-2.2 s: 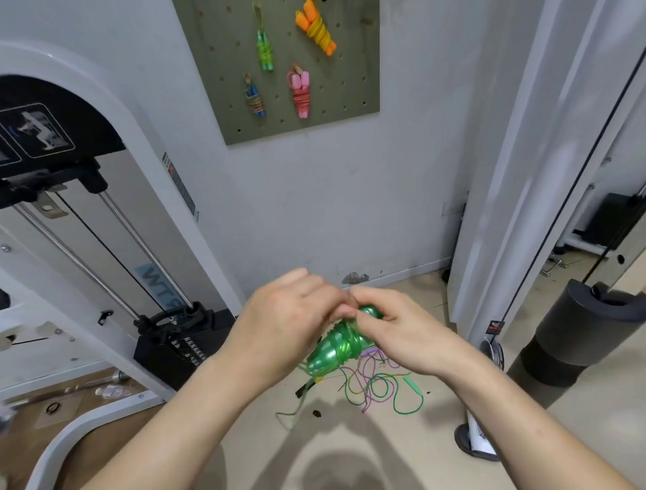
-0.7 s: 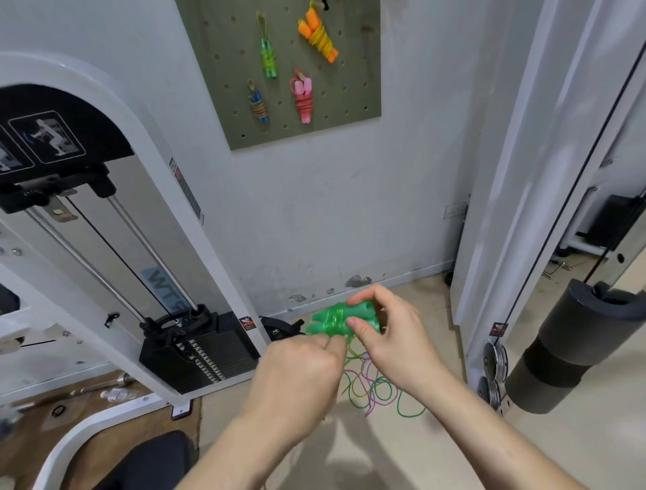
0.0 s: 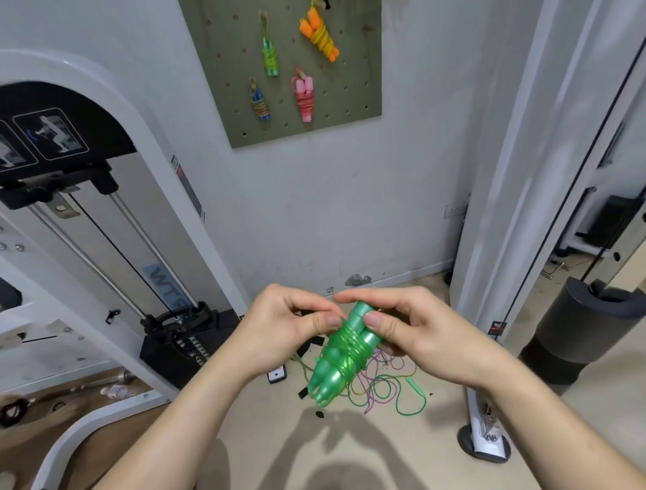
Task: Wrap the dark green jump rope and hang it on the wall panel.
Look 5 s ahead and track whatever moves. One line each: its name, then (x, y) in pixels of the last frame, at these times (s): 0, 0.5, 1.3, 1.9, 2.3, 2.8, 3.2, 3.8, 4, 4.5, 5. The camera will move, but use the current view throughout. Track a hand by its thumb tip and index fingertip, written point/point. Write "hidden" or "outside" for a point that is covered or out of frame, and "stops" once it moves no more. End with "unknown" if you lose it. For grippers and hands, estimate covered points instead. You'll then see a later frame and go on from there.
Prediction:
dark green jump rope: (345, 353) (341, 304) (347, 345) (339, 354) (326, 316) (244, 273) (202, 276) (182, 270) (195, 248) (208, 253) (187, 257)
left hand: (346, 319)/(350, 318) (356, 333)/(361, 337) (355, 331)/(349, 333) (347, 324)/(341, 325) (344, 299)/(342, 300) (259, 317)/(246, 317) (206, 253)/(210, 255) (185, 240)/(190, 257) (210, 265)/(200, 275) (189, 266)/(188, 281) (182, 247)/(206, 255)
right hand: (358, 312)/(333, 298) (362, 295)/(356, 280) (349, 311)/(333, 300) (352, 322)/(332, 309) (341, 282)/(330, 277) (254, 257)/(250, 251) (216, 249)/(208, 245) (189, 241)/(187, 241) (193, 231)/(202, 229) (219, 240)/(214, 234) (203, 231)/(191, 228)

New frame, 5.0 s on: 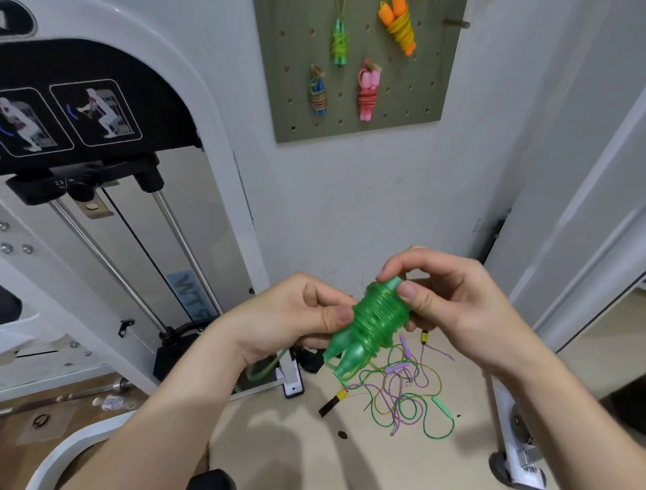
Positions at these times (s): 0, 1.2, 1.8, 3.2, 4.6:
dark green jump rope: (369, 325) (389, 314) (391, 326) (398, 326) (405, 325)
left hand: (372, 314)/(379, 316) (385, 326)/(374, 305) (383, 337)/(371, 322) (383, 300)/(385, 302) (375, 278)/(377, 264)
right hand: (393, 288)/(382, 284) (395, 287)/(388, 278) (396, 301)/(376, 292) (399, 331)/(385, 309) (397, 303)/(378, 295)

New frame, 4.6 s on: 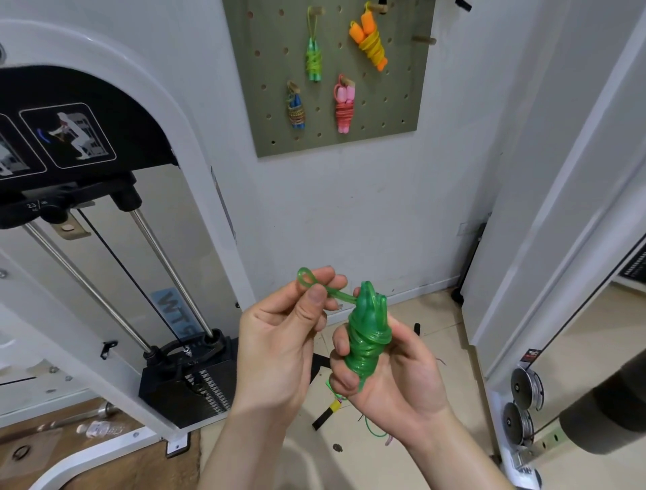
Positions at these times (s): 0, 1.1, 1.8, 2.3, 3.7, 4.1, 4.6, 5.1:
dark green jump rope: (367, 332) (350, 321) (353, 312) (343, 314) (473, 205) (490, 178) (461, 117) (443, 72)
left hand: (333, 288)/(336, 274) (320, 304)/(337, 270) (305, 291)/(320, 291) (315, 298)/(320, 294) (429, 160)/(425, 139) (450, 148)/(448, 142) (446, 86)/(452, 83) (435, 43)/(438, 40)
right hand: (363, 311)/(345, 304) (356, 314)/(335, 292) (340, 312)/(338, 287) (331, 317)/(335, 292) (435, 193)/(432, 192) (456, 149)/(452, 159) (452, 91)/(446, 96) (442, 54)/(441, 55)

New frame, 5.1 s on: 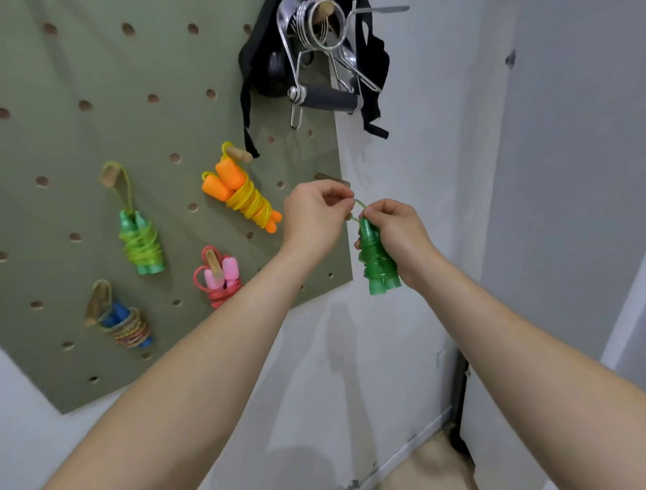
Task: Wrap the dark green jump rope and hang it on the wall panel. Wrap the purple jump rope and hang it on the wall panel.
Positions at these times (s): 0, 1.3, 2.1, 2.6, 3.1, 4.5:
dark green jump rope: (378, 258) (323, 209) (326, 217) stops
left hand: (349, 202)/(353, 198) (313, 169)/(318, 168) (380, 372)/(402, 376) outside outside outside
right hand: (366, 217)/(363, 221) (323, 220)/(328, 200) (458, 382)/(442, 373) outside outside (534, 487)/outside

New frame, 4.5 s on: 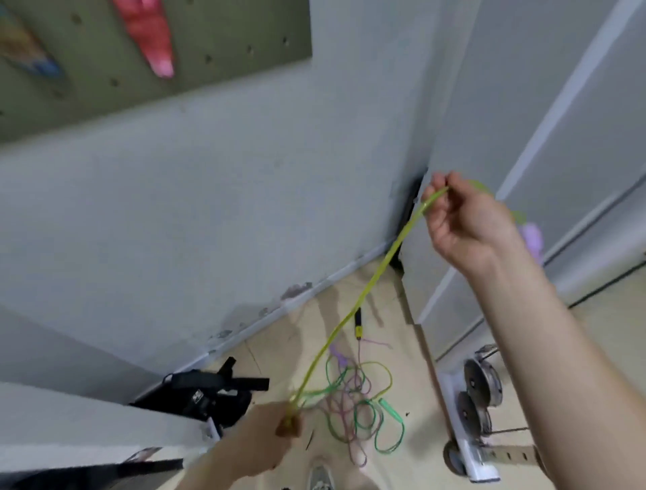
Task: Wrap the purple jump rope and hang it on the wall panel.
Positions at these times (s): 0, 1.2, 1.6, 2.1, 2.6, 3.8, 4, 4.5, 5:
purple-handled jump rope with yellow-green cord: (414, 222) outside outside outside outside outside outside outside outside
left hand: (295, 427)/(301, 432) outside unknown

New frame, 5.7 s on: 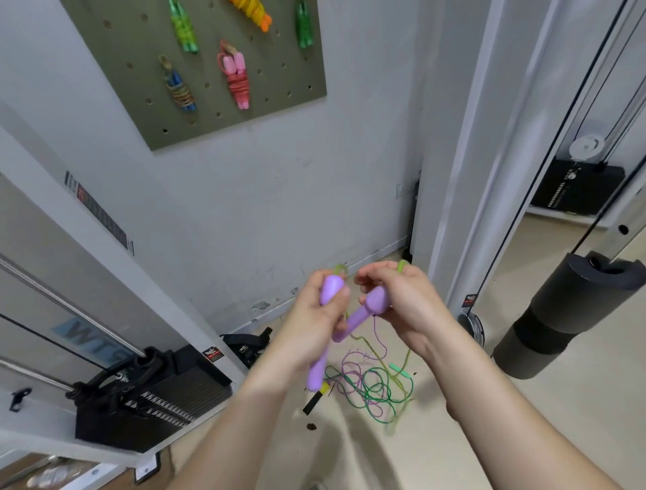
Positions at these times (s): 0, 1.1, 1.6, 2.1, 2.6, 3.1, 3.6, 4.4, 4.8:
purple-handled jump rope with yellow-green cord: (343, 318) (339, 333) (346, 334) (377, 287) (374, 273) (362, 320) (345, 327) (361, 242) (352, 279)
left hand: (348, 286)/(347, 279) (338, 274)/(334, 301) (337, 281)/(339, 324) (353, 258)/(355, 287) (333, 337)/(352, 316) (347, 321)/(353, 314) (350, 291)/(353, 292) (348, 307)/(343, 293) (304, 310)/(322, 300)
right hand: (366, 276)/(358, 276) (331, 354)/(322, 354) (326, 347)/(330, 363) (366, 309)/(364, 316) (394, 300)/(393, 299) (405, 306)/(389, 299) (386, 305)/(383, 305) (380, 275)/(385, 271) (387, 290)/(381, 289)

